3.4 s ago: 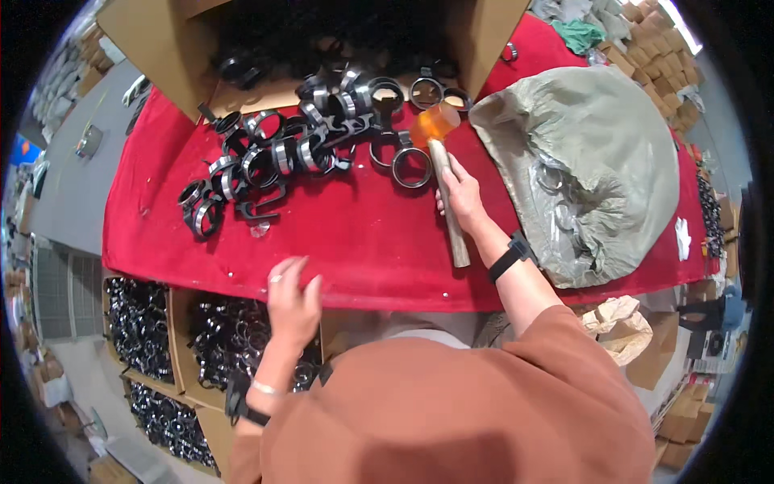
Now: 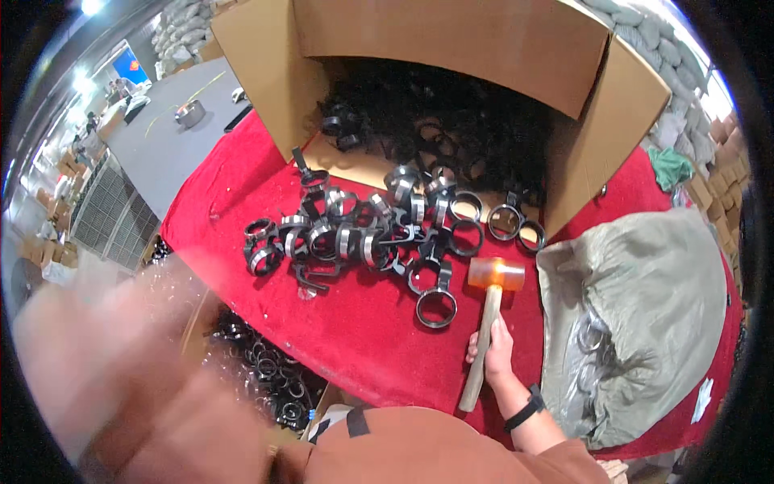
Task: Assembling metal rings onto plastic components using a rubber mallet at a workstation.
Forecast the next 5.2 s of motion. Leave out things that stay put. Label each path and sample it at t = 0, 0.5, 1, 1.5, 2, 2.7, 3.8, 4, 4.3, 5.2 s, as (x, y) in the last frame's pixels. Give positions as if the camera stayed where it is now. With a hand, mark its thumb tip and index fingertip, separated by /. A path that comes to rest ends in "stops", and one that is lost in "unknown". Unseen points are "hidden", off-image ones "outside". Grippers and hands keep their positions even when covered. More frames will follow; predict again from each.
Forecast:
orange-headed mallet: (491, 309) (491, 318) (500, 311) (404, 390) (386, 418) (380, 376) (395, 421) (399, 408) (453, 388) (475, 384)
black plastic holder with metal ring: (435, 307) (435, 307) (330, 345) (329, 366) (340, 363) (342, 367) (356, 364) (344, 365) (253, 373) hidden
right hand: (505, 324)/(500, 312) (496, 327)/(494, 313) (506, 320)/(494, 329) (403, 421)/(419, 390) (388, 445)/(398, 418) (383, 402)/(392, 372) (391, 441)/(402, 415) (404, 430)/(411, 407) (451, 411)/(464, 389) (468, 407)/(482, 390)

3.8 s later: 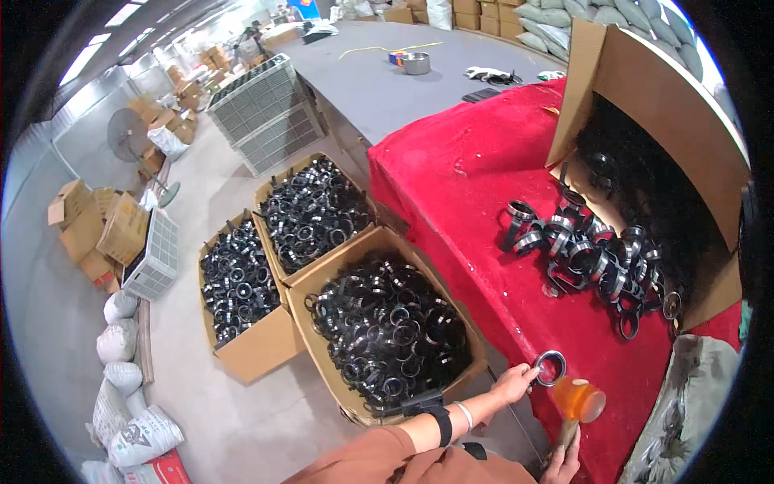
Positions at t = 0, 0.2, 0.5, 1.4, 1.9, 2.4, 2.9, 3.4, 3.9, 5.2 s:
orange-headed mallet: (570, 426) (568, 417) (612, 409) (606, 415) (606, 420) (623, 381) (592, 392) (576, 422) (563, 365) (577, 398)
black plastic holder with metal ring: (549, 368) (543, 366) (432, 345) hidden hidden hidden hidden hidden hidden hidden
black plastic holder with metal ring: (628, 323) (628, 323) (628, 323) (628, 323) (629, 347) (590, 401) (539, 364) (546, 360) stops
left hand: (537, 368)/(529, 381) (529, 364)/(521, 376) (422, 347)/(418, 351) (611, 329)/(619, 323) (618, 355)/(619, 351) (597, 382)/(596, 372) (524, 370)/(519, 377) (534, 363)/(522, 376) (536, 362)/(527, 374) (535, 363)/(528, 375)
right hand: (561, 443)/(574, 423) (565, 437)/(575, 419) (607, 426)/(614, 413) (596, 433)/(606, 423) (594, 433)/(601, 426) (599, 405)/(607, 394) (577, 410)/(587, 400) (563, 443)/(584, 420) (568, 387)/(584, 361) (570, 415)/(581, 399)

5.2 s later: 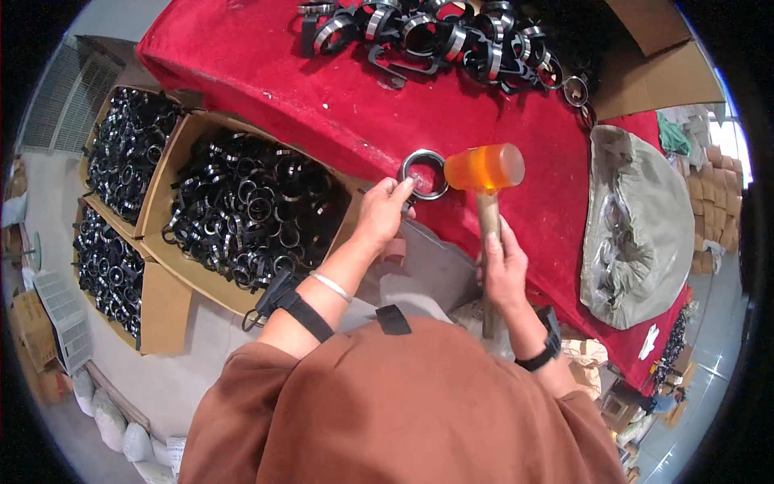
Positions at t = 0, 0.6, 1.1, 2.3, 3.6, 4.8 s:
orange-headed mallet: (489, 212) (487, 249) (448, 161) (513, 232) (496, 241) (500, 154)
black plastic holder with metal ring: (455, 42) (455, 42) (455, 42) (455, 42) (412, 171) (418, 173)
left hand: (409, 180)/(409, 199) (409, 182)/(408, 200) (405, 181)/(408, 198) (382, 125)/(370, 109) (400, 187)/(393, 206) (405, 187)/(401, 202)
right hand: (489, 236)/(494, 211) (489, 277)/(498, 242) (459, 195)/(462, 164) (513, 252)/(513, 237) (495, 269)/(509, 239) (503, 189)/(516, 145)

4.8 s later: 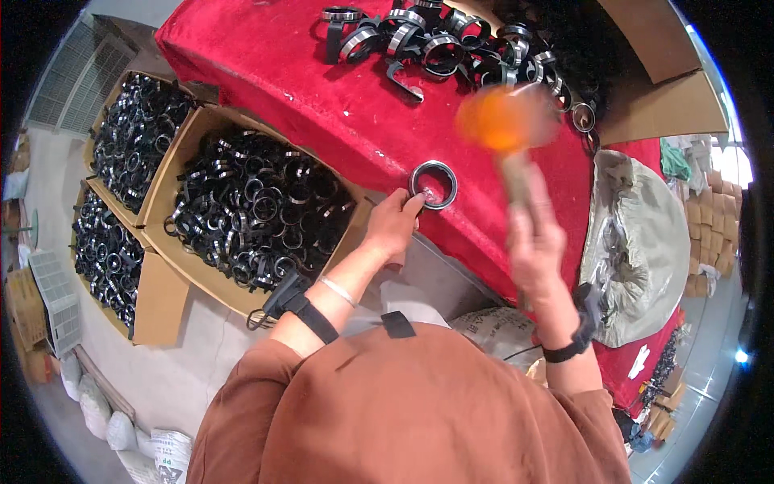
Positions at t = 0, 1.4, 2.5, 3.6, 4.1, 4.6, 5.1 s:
orange-headed mallet: (516, 175) (484, 260) (520, 233) (479, 232) (481, 256) (461, 160) (509, 168)
black plastic holder with metal ring: (403, 39) (403, 39) (428, 18) (425, 185) stops
left hand: (420, 198)/(414, 212) (416, 184)/(420, 207) (416, 41)/(398, 34) (408, 199)/(396, 203) (411, 180)/(412, 199) (417, 186)/(415, 203) (408, 185)/(412, 199)
right hand: (516, 209)/(532, 168) (486, 290)/(501, 258) (517, 250)/(520, 235) (477, 259)/(487, 231) (483, 283)/(494, 251) (476, 192)/(480, 157) (512, 203)/(516, 167)

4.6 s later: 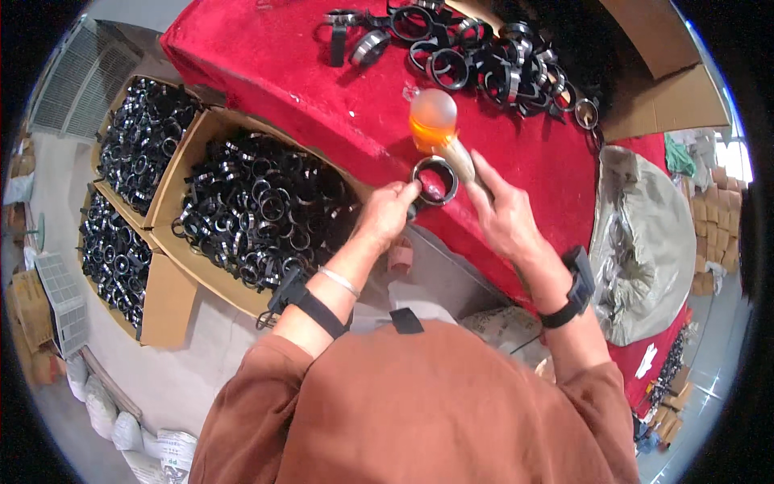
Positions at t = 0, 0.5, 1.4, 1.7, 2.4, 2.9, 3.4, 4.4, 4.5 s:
orange-headed mallet: (457, 157) (504, 163) (527, 231) (522, 228) (519, 228) (515, 228) (528, 188) (474, 207) (468, 201)
black plastic holder with metal ring: (434, 180) (429, 183) (329, 197) hidden hidden hidden hidden hidden hidden
black plastic holder with metal ring: (345, 21) (345, 21) (345, 21) (345, 21) (412, 159) (419, 169) stops
left hand: (415, 185)/(415, 202) (407, 185)/(412, 198) (312, 210)/(317, 214) (288, 102)/(278, 102) (381, 200)/(378, 209) (401, 180)/(395, 198) (408, 178)/(401, 201) (393, 168)/(401, 188) (383, 169)/(385, 192)
right hand: (473, 188)/(476, 154) (509, 196)/(511, 162) (526, 257)/(536, 230) (521, 250)/(530, 227) (516, 249)/(525, 229) (509, 258)/(527, 226) (520, 232)/(535, 186) (477, 240)/(486, 213) (472, 231)/(478, 208)

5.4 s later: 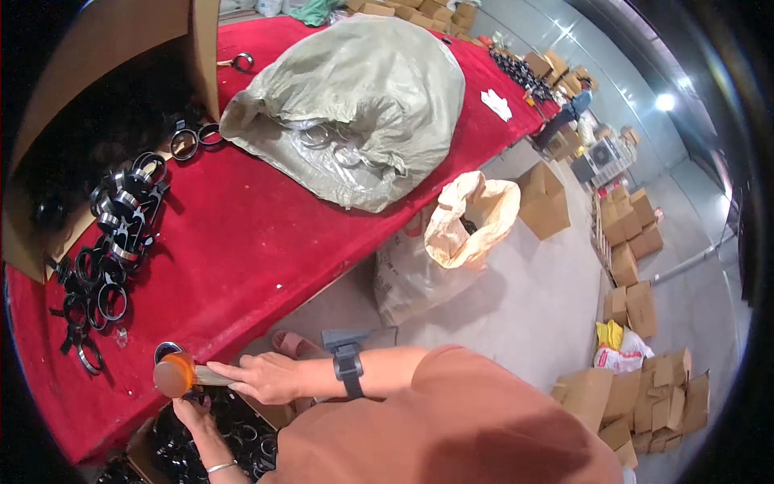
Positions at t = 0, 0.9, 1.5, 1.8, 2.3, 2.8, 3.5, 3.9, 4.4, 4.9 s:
orange-headed mallet: (206, 376) (140, 327) (191, 320) (222, 277) (231, 278) (145, 324) (223, 317) (237, 342) (159, 347) (188, 307)
black plastic holder with metal ring: (169, 355) (184, 347) (191, 340) (192, 434) hidden hidden hidden hidden hidden hidden
black plastic holder with metal ring: (89, 356) (89, 356) (89, 356) (89, 356) (87, 355) (161, 394) (172, 356) stops
left hand: (171, 383)/(181, 375) (175, 366)/(193, 366) (183, 359)/(203, 365) (194, 449)/(204, 445) (106, 358)/(98, 360) (180, 394)/(177, 374) (185, 363)/(207, 373) (188, 362)/(208, 372) (185, 355)/(202, 359) (192, 361)/(210, 368)
right hand: (239, 392)/(211, 363) (159, 343)/(141, 315) (210, 329)/(191, 305) (240, 291)/(226, 266) (247, 290)/(233, 267) (178, 376)/(172, 345) (244, 332)/(227, 310) (262, 356)/(236, 330) (176, 348)/(153, 327) (210, 317)/(194, 293)

